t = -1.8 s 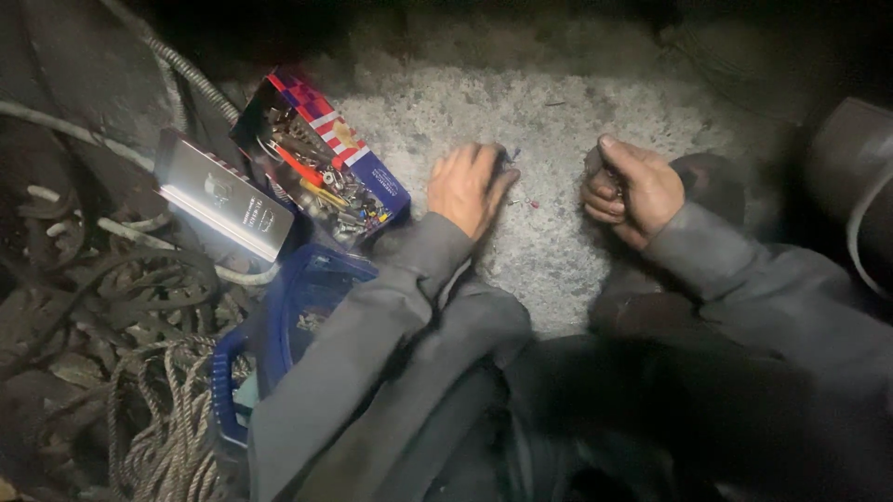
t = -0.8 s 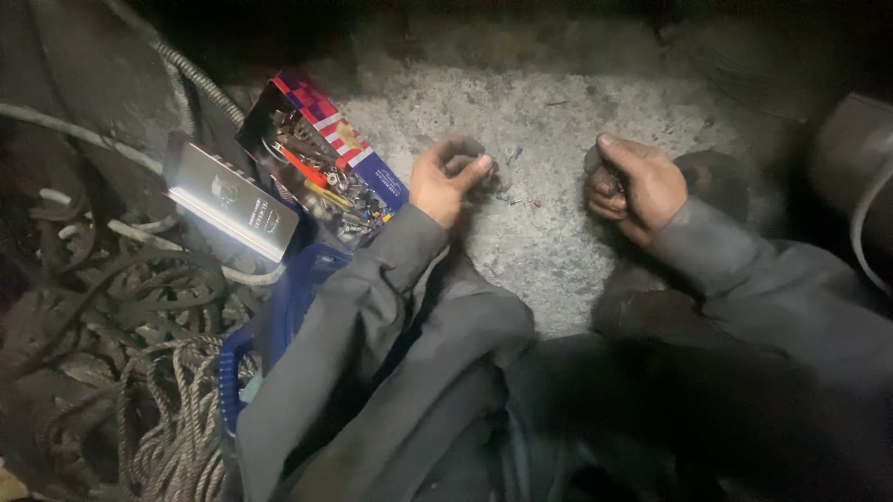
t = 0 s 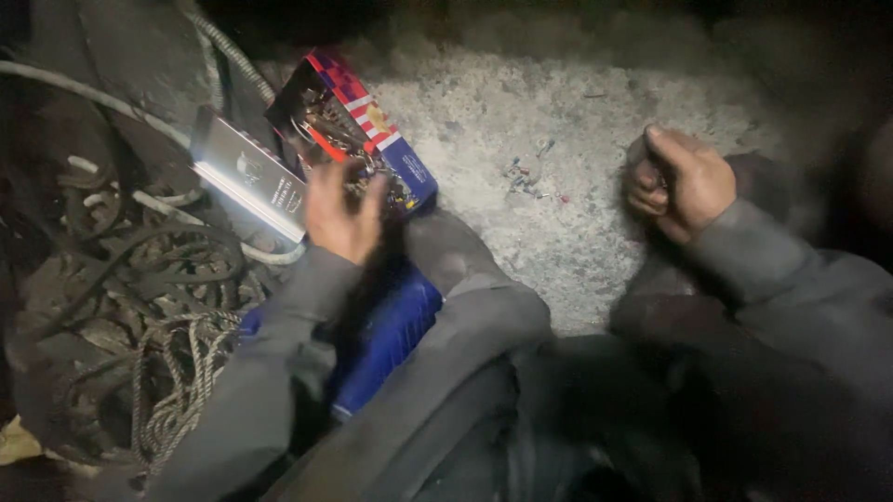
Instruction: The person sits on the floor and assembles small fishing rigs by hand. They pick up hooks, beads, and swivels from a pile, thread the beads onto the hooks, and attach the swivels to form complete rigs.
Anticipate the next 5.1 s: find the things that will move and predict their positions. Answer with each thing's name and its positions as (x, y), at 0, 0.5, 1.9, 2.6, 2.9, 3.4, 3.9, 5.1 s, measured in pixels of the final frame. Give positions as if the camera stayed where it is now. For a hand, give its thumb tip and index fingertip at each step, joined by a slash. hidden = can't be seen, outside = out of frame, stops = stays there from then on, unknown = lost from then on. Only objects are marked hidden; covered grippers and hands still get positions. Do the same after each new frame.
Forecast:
bunch of small metal hooks and swivels: (657, 176) (660, 184) (652, 183) (625, 211) (633, 201) (635, 201) (632, 201) (640, 189)
left hand: (384, 174)/(362, 160) (561, 161)/(547, 136) (521, 209)/(529, 195) (538, 192)/(542, 180) (532, 209)/(523, 193) (535, 198)/(515, 195) (551, 217)/(556, 201) (502, 204)/(510, 193)
right hand: (649, 122)/(656, 152) (655, 128)/(650, 153) (646, 134)/(640, 161) (611, 171)/(604, 196) (622, 152)/(615, 186) (623, 155)/(618, 189) (622, 153)/(624, 184) (631, 141)/(629, 175)

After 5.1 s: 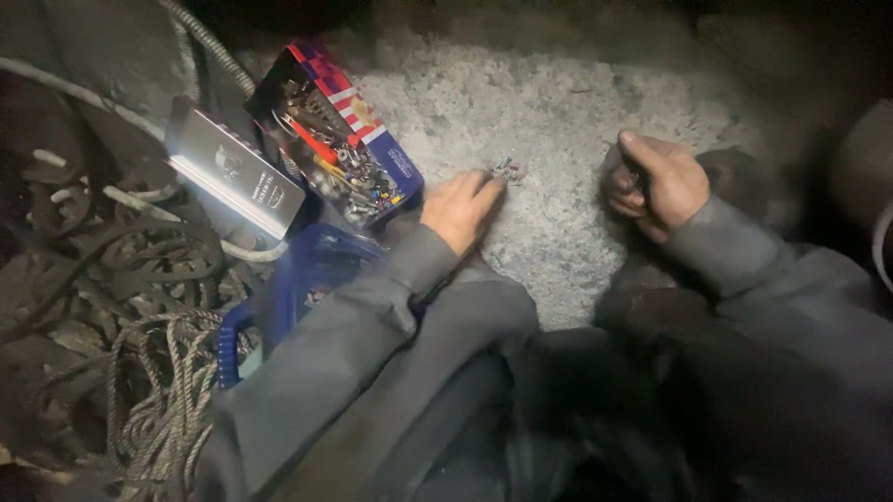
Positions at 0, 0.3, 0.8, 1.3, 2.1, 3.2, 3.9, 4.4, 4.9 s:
bunch of small metal hooks and swivels: (632, 179) (636, 184) (635, 184) (604, 214) (626, 195) (659, 177) (637, 178) stops
left hand: (493, 194)/(501, 183) (500, 181)/(500, 178) (514, 190)/(520, 178) (592, 221)/(595, 202) (527, 188)/(521, 176) (507, 170)/(499, 145) (507, 173)/(499, 154) (527, 160)/(514, 150) (484, 159)/(474, 144)
right hand: (623, 130)/(621, 164) (626, 133)/(623, 161) (627, 137)/(622, 163) (587, 167)/(582, 179) (622, 146)/(604, 178) (656, 121)/(638, 162) (628, 130)/(613, 159) (621, 132)/(617, 156) (626, 126)/(614, 170)

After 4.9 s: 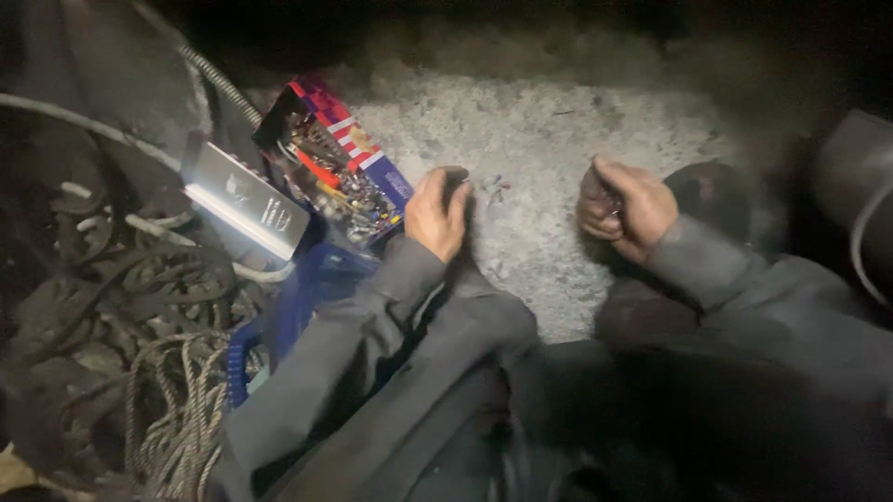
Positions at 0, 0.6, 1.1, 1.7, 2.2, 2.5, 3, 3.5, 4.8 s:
left hand: (469, 186)/(460, 173) (507, 193)/(500, 179) (467, 165)/(452, 159) (469, 178)/(472, 159) (485, 211)/(486, 186) (500, 215)/(502, 194) (498, 214)/(498, 197) (477, 199)/(463, 195) (508, 211)/(486, 197)
right hand: (598, 154)/(591, 194) (599, 157)/(590, 200) (594, 159)/(589, 198) (586, 165)/(585, 198) (588, 163)/(588, 195) (582, 166)/(583, 195) stops

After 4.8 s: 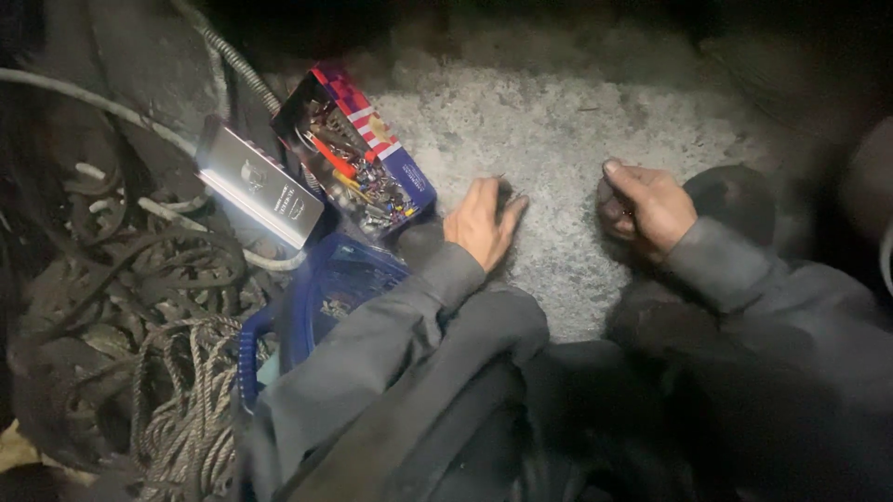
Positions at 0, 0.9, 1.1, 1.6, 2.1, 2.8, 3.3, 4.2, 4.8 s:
bunch of small metal hooks and swivels: (622, 208) (618, 209) (618, 211) (597, 224) (662, 180) (636, 199) (624, 211) (605, 220) (608, 209)
left hand: (525, 203)/(503, 187) (485, 237)/(490, 218) (514, 248)/(512, 246) (570, 234)/(573, 213) (479, 186)/(467, 157) (510, 185)/(499, 176) (509, 179)/(491, 174) (541, 214)/(545, 202) (492, 185)/(477, 185)
right hand: (603, 162)/(603, 191) (601, 169)/(602, 196) (600, 168)/(599, 197) (586, 188)/(582, 206) (668, 128)/(660, 166) (630, 147)/(619, 182) (610, 163)/(605, 194) (594, 182)/(586, 199) (597, 170)/(594, 192)

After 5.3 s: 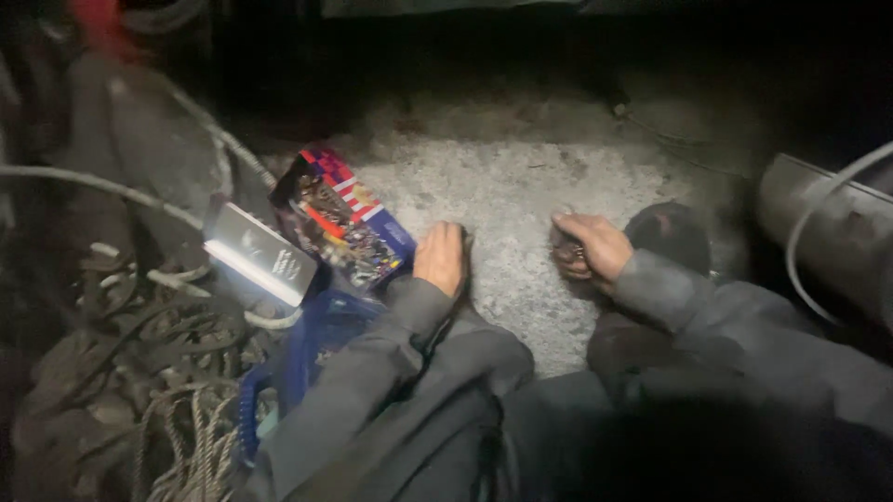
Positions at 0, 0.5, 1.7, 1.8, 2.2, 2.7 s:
small metal scrap: (619, 110) (619, 110) (619, 110) (638, 120) (741, 176) outside
left hand: (468, 240)/(459, 229) (468, 240)/(455, 239) (618, 110)/(640, 81) (650, 115)/(682, 95) (622, 110)/(647, 91) outside

